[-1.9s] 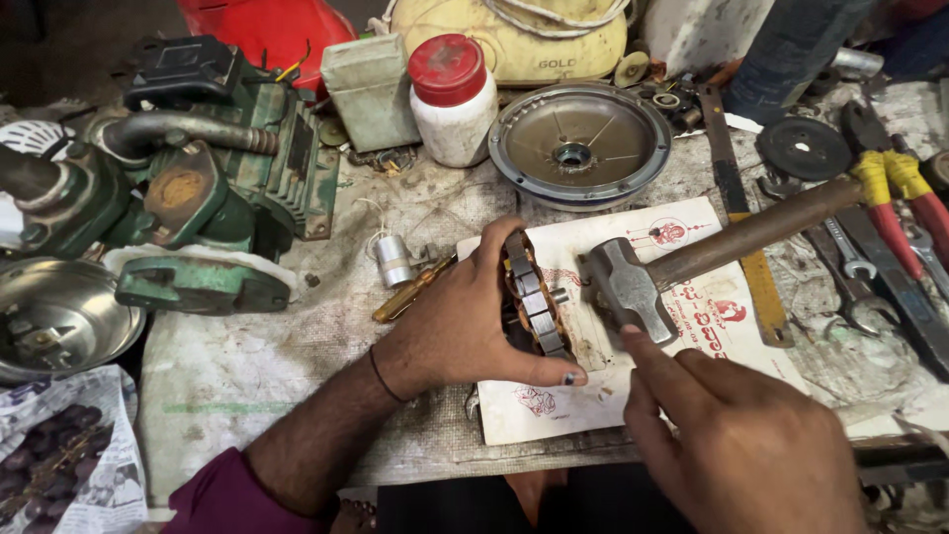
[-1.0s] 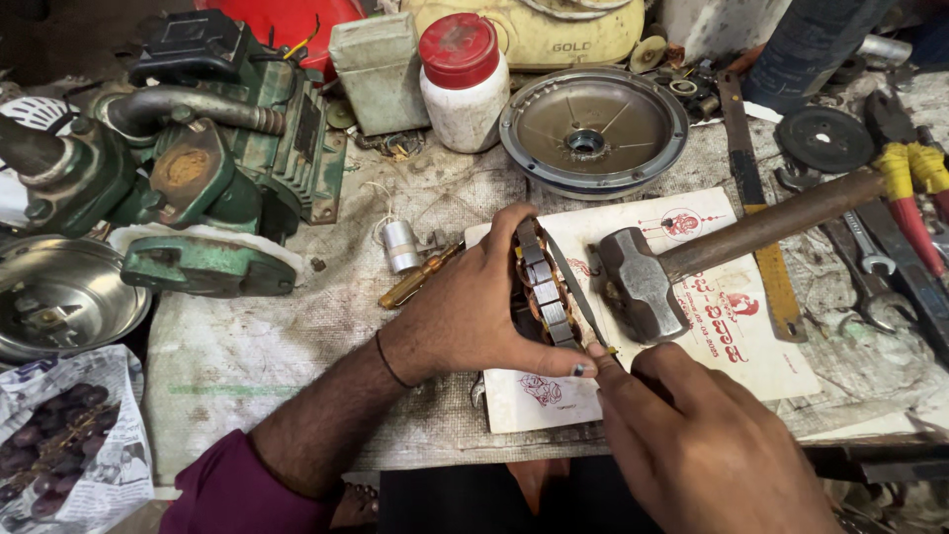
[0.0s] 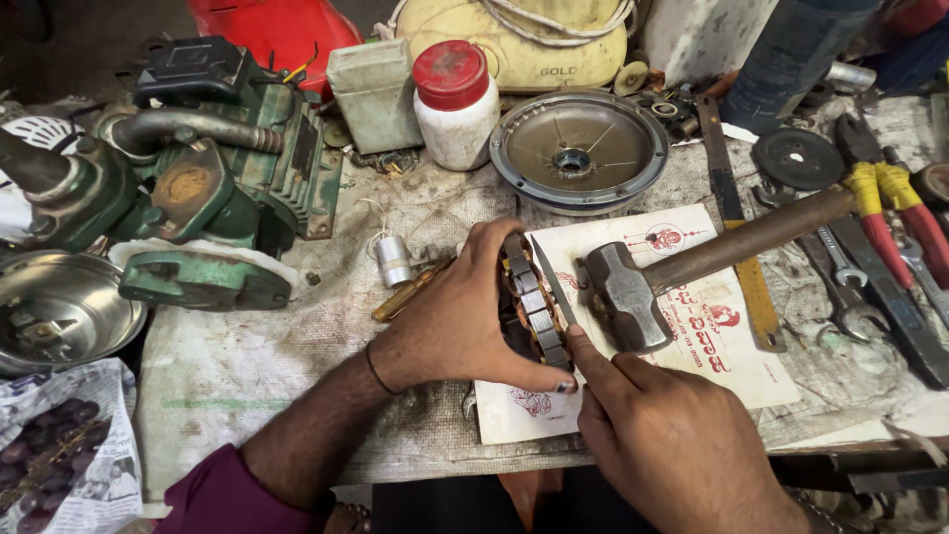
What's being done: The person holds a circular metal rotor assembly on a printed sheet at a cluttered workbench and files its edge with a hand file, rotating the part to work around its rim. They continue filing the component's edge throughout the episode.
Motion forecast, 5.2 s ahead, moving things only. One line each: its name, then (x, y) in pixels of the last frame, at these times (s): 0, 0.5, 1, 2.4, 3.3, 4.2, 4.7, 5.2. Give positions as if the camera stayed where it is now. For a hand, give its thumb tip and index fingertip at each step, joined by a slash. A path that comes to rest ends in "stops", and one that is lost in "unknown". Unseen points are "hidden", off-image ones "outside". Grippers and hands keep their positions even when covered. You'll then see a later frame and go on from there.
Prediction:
slim hand file: (560, 298) (577, 327) (557, 308) (557, 317) (565, 317) (575, 355) (565, 304) (569, 311)
left hand: (559, 383)/(514, 217) (560, 368)/(541, 253) (555, 363)/(529, 241) (546, 382)/(509, 224) (549, 377)/(515, 227) (558, 375)/(522, 226) (555, 366)/(518, 219) (563, 361)/(512, 213)
right hand: (598, 410)/(581, 336) (600, 425)/(592, 352) (596, 415)/(586, 351) (602, 432)/(584, 363) (596, 416)/(586, 357) (614, 445)/(599, 396) (604, 405)/(589, 344) (599, 399)/(600, 369)

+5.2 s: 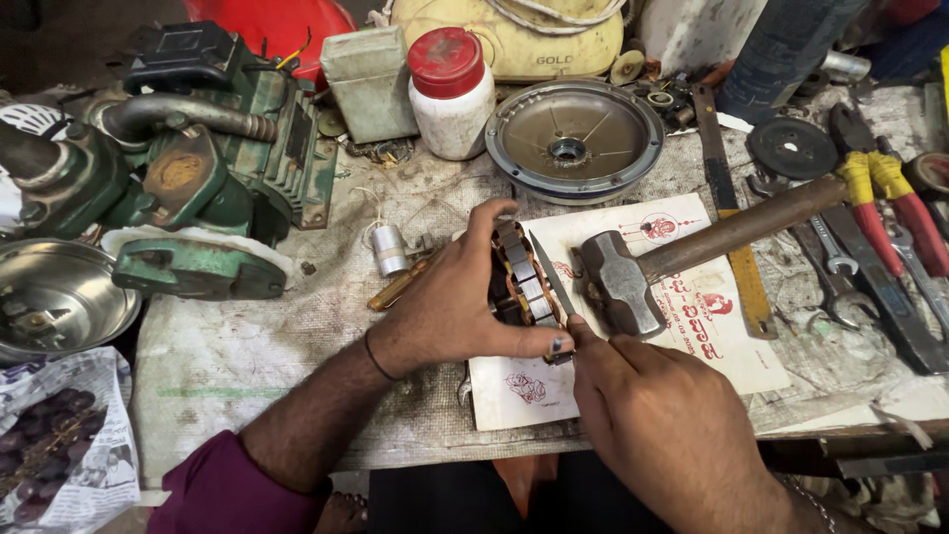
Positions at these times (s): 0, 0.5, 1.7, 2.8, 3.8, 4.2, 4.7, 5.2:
slim hand file: (562, 295) (559, 283) (580, 321) (585, 331) (576, 311) (574, 314) (570, 300) (565, 295)
left hand: (556, 342)/(508, 201) (562, 351)/(516, 197) (562, 364)/(531, 208) (562, 354)/(523, 214) (557, 360)/(522, 220) (554, 366)/(519, 215) (560, 377)/(504, 200) (550, 383)/(520, 204)
right hand: (591, 379)/(592, 351) (589, 366)/(586, 330) (608, 410)/(605, 354) (607, 412)/(602, 357) (608, 406)/(600, 357) (602, 410)/(591, 354) (601, 395)/(595, 341) (591, 384)/(591, 339)

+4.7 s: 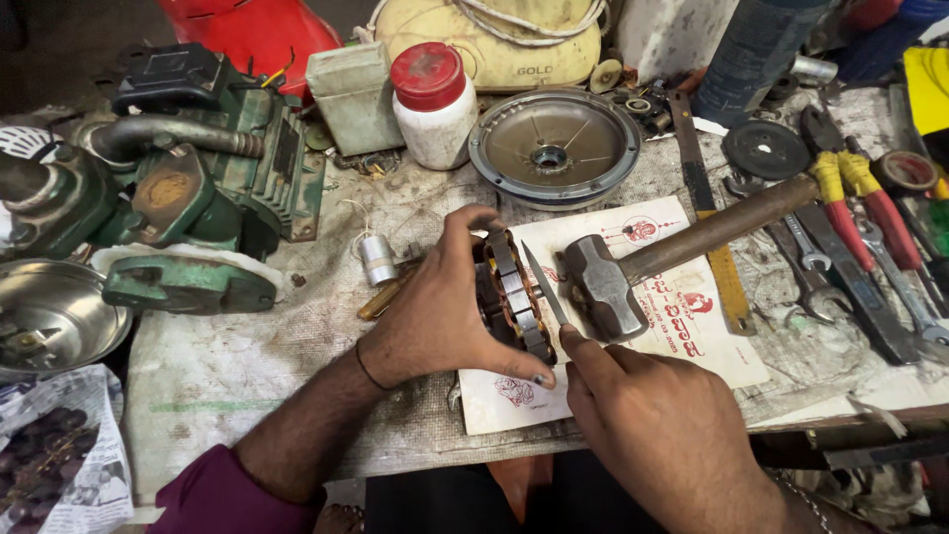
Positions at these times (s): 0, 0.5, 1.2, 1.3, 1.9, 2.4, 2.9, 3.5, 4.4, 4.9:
slim hand file: (553, 303) (549, 298) (577, 325) (581, 313) (546, 311) (547, 323) (545, 323) (549, 345) (544, 301) (541, 304)
left hand: (544, 376)/(487, 210) (535, 382)/(502, 213) (544, 375)/(517, 225) (542, 378)/(512, 223) (531, 381)/(506, 230) (533, 385)/(503, 234) (528, 378)/(501, 232) (530, 378)/(498, 228) (532, 363)/(500, 209) (528, 367)/(491, 213)
right hand: (585, 392)/(578, 341) (575, 382)/(575, 339) (615, 410)/(606, 369) (616, 406)/(611, 360) (580, 408)/(572, 352) (572, 411)/(568, 358) (566, 399)/(558, 347) (577, 414)/(575, 388) (567, 384)/(565, 328) (572, 393)/(564, 339)

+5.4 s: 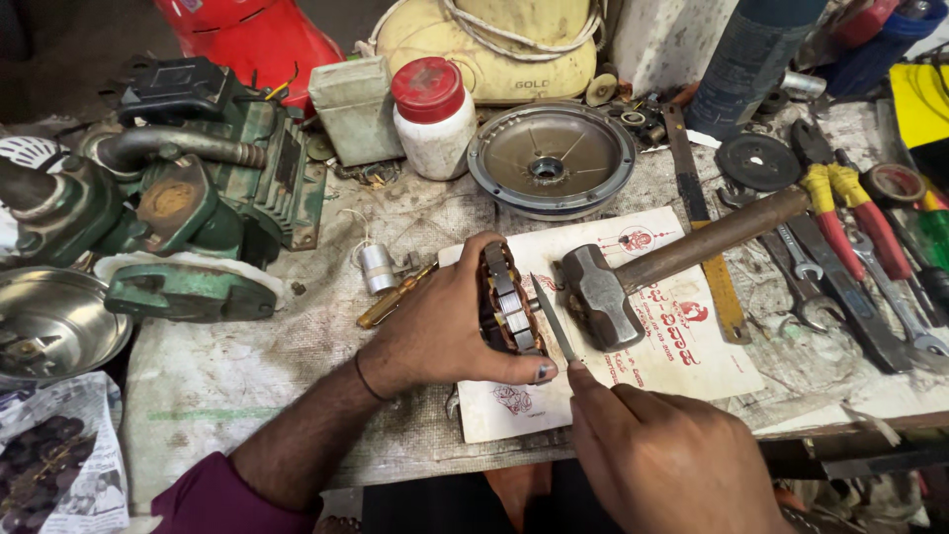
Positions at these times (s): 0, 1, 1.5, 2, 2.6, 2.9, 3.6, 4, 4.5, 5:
slim hand file: (559, 332) (543, 312) (549, 321) (543, 309) (547, 307) (547, 308) (560, 341) (552, 327) (557, 338) (552, 320)
left hand: (543, 372)/(501, 245) (545, 374)/(496, 238) (544, 375)/(499, 239) (540, 372)/(493, 235) (531, 393)/(509, 220) (536, 381)/(507, 223) (537, 388)/(507, 233) (540, 384)/(506, 227) (540, 389)/(504, 229) (543, 380)/(503, 225)
right hand: (583, 408)/(572, 356) (587, 411)/(577, 358) (579, 411)/(575, 356) (582, 400)/(571, 348) (580, 395)/(573, 343) (586, 403)/(575, 345) (584, 416)/(574, 356) (590, 419)/(581, 367) (591, 425)/(582, 375) (593, 415)/(578, 356)

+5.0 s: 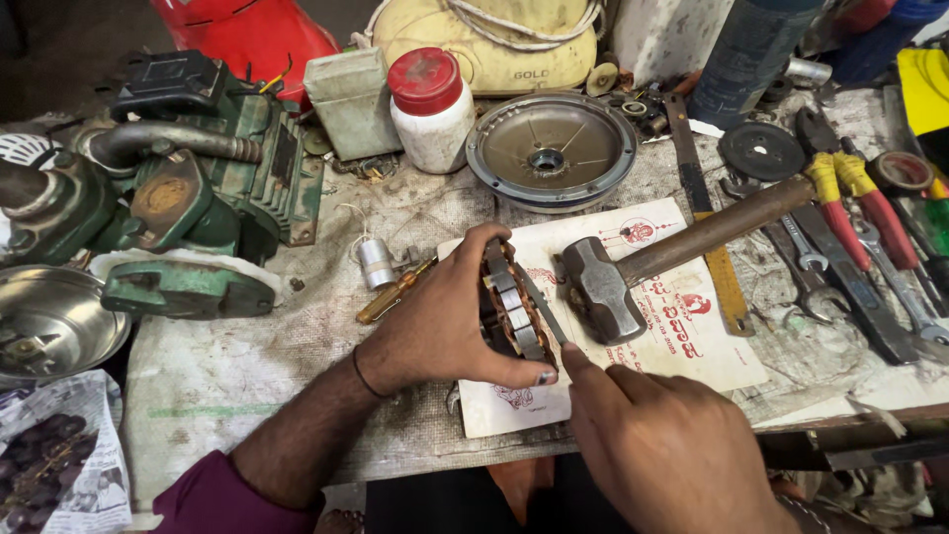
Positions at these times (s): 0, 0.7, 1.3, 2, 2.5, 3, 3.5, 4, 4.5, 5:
right hand: (590, 407)/(575, 351) (585, 390)/(575, 350) (583, 400)/(572, 353) (583, 398)/(585, 361) (582, 394)/(582, 347) (595, 388)/(585, 335) (587, 394)/(577, 339) stops

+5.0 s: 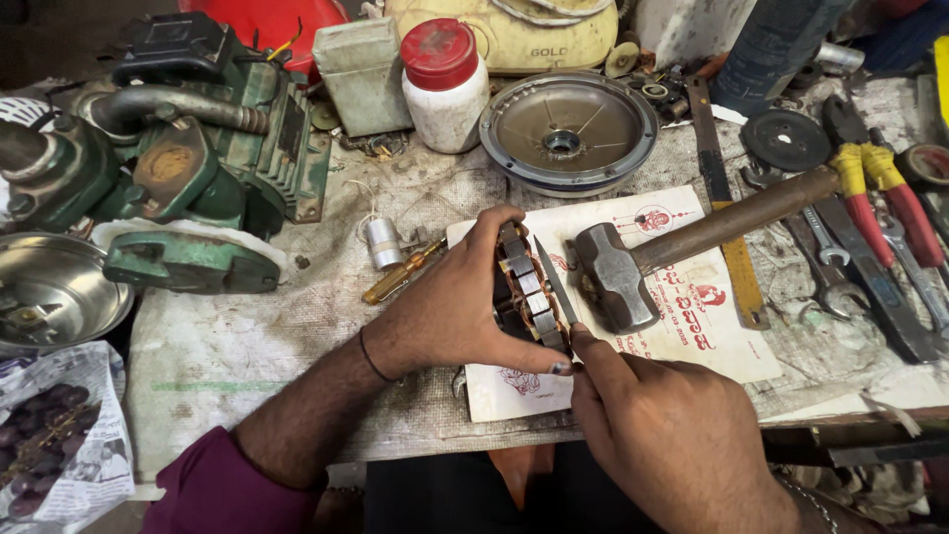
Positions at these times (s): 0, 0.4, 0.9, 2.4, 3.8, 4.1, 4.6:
slim hand file: (564, 301) (564, 297) (566, 289) (573, 307) (582, 314) (575, 309) (580, 318)
left hand: (555, 367)/(516, 208) (557, 365)/(518, 206) (557, 342)/(521, 199) (561, 365)/(533, 209) (567, 372)/(530, 210) stops
right hand: (589, 389)/(583, 339) (589, 380)/(586, 334) (587, 373)/(593, 340) (613, 397)/(605, 352) (628, 409)/(613, 351) (619, 405)/(606, 340) (620, 407)/(613, 350)

